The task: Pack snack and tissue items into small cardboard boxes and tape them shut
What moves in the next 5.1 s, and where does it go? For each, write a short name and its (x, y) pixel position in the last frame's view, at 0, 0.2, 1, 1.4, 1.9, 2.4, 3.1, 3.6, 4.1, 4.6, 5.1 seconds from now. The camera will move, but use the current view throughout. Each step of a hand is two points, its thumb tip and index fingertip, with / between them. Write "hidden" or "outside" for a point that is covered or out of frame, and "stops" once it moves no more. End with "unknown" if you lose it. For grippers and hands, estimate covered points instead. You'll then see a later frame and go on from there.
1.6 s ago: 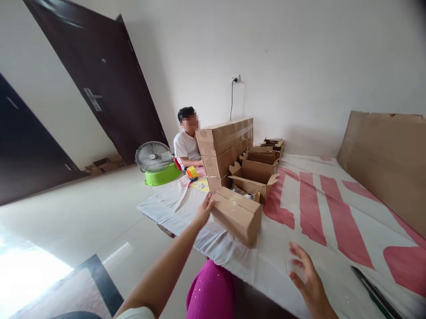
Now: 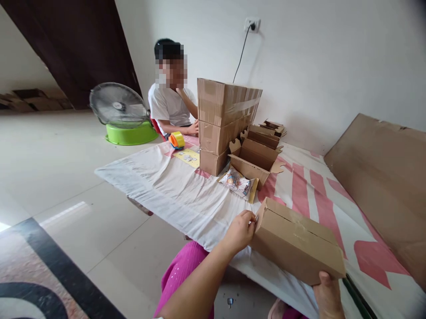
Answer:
small brown cardboard box: (298, 242) (297, 242) (289, 244) (287, 240) (291, 241) (297, 241) (284, 240) (294, 239) (296, 242) (293, 243) (293, 242)
green utility knife: (358, 297) (358, 297) (358, 297) (358, 297) (358, 297) (371, 268) (343, 223) (376, 247) (374, 295) (418, 300) (418, 300)
right hand: (322, 266)/(320, 246) (320, 267)/(319, 247) (309, 267)/(313, 253) (313, 265)/(315, 245) (336, 266)/(329, 253) (358, 263)/(365, 258) (296, 224)/(285, 218) (368, 255)/(348, 234) (342, 257)/(334, 253) (300, 236)/(292, 219) (303, 230)/(298, 225)

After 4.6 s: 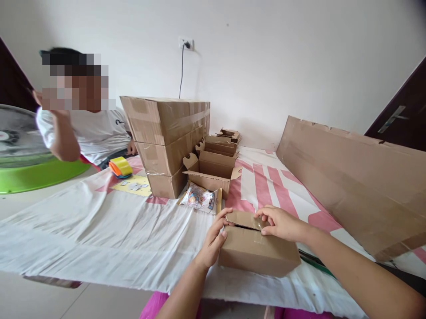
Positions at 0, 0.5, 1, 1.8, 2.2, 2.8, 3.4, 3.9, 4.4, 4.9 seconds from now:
right hand: (264, 234)/(254, 220) (264, 227)/(260, 224) (266, 220)/(261, 226) (260, 226)/(255, 216) (261, 226)/(255, 216) (257, 215)/(255, 217) (279, 234)/(283, 241) (257, 216)/(258, 222) (274, 215)/(273, 221) (264, 220)/(258, 215)

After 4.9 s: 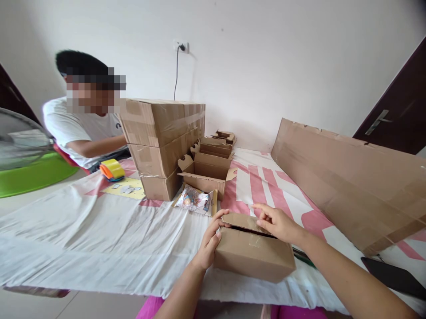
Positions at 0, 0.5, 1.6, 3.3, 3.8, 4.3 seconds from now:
small brown cardboard box: (253, 248) (253, 248) (256, 255) (260, 257) (259, 260) (255, 249)
green utility knife: (302, 256) (302, 256) (302, 256) (302, 256) (302, 256) (305, 244)
left hand: (221, 233)/(230, 230) (221, 232)/(229, 230) (220, 238)/(229, 235) (222, 244)/(220, 236) (225, 246)/(228, 232) (224, 241)/(226, 231)
right hand: (258, 219)/(252, 215) (252, 219)/(252, 223) (276, 241)/(273, 232) unknown

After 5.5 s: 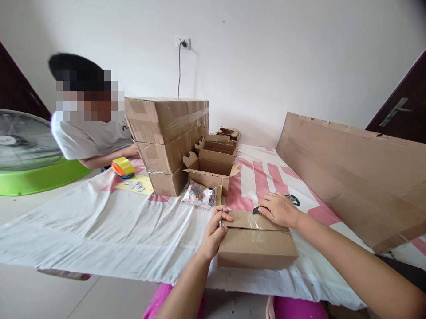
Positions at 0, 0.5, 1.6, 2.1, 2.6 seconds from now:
small brown cardboard box: (256, 239) (257, 240) (257, 247) stops
green utility knife: (278, 204) (276, 203) (278, 212) (277, 224) (317, 270)
right hand: (259, 208)/(262, 210) (257, 209)/(261, 211) (263, 218)/(264, 214) (262, 227)/(263, 223) (294, 230)/(297, 237)

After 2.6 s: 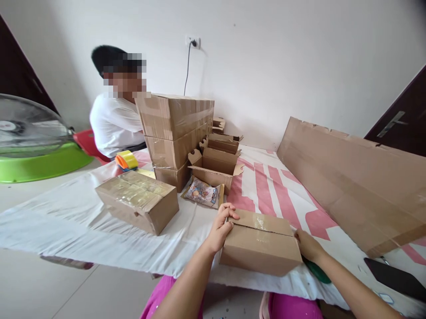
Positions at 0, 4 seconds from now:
small brown cardboard box: (260, 243) (217, 213)
green utility knife: (315, 269) (309, 262)
left hand: (232, 226)/(238, 219) (185, 215)/(173, 200)

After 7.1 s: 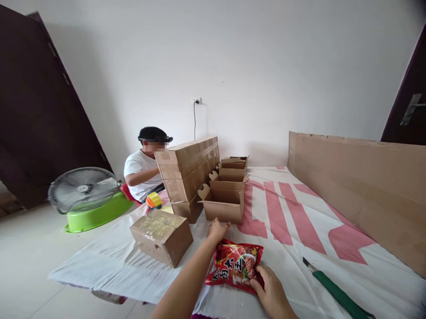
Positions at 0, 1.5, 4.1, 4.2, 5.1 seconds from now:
heavily taped small cardboard box: (162, 236) (162, 236) (235, 261) (235, 261) (235, 266)
green utility knife: (336, 292) (336, 292) (347, 255) (347, 254) (274, 250)
red snack packet: (235, 265) (221, 218) stops
left hand: (230, 219)/(223, 220) (209, 237)/(211, 229) (245, 277)/(245, 268) (245, 277)/(245, 268) (245, 277)/(244, 264)

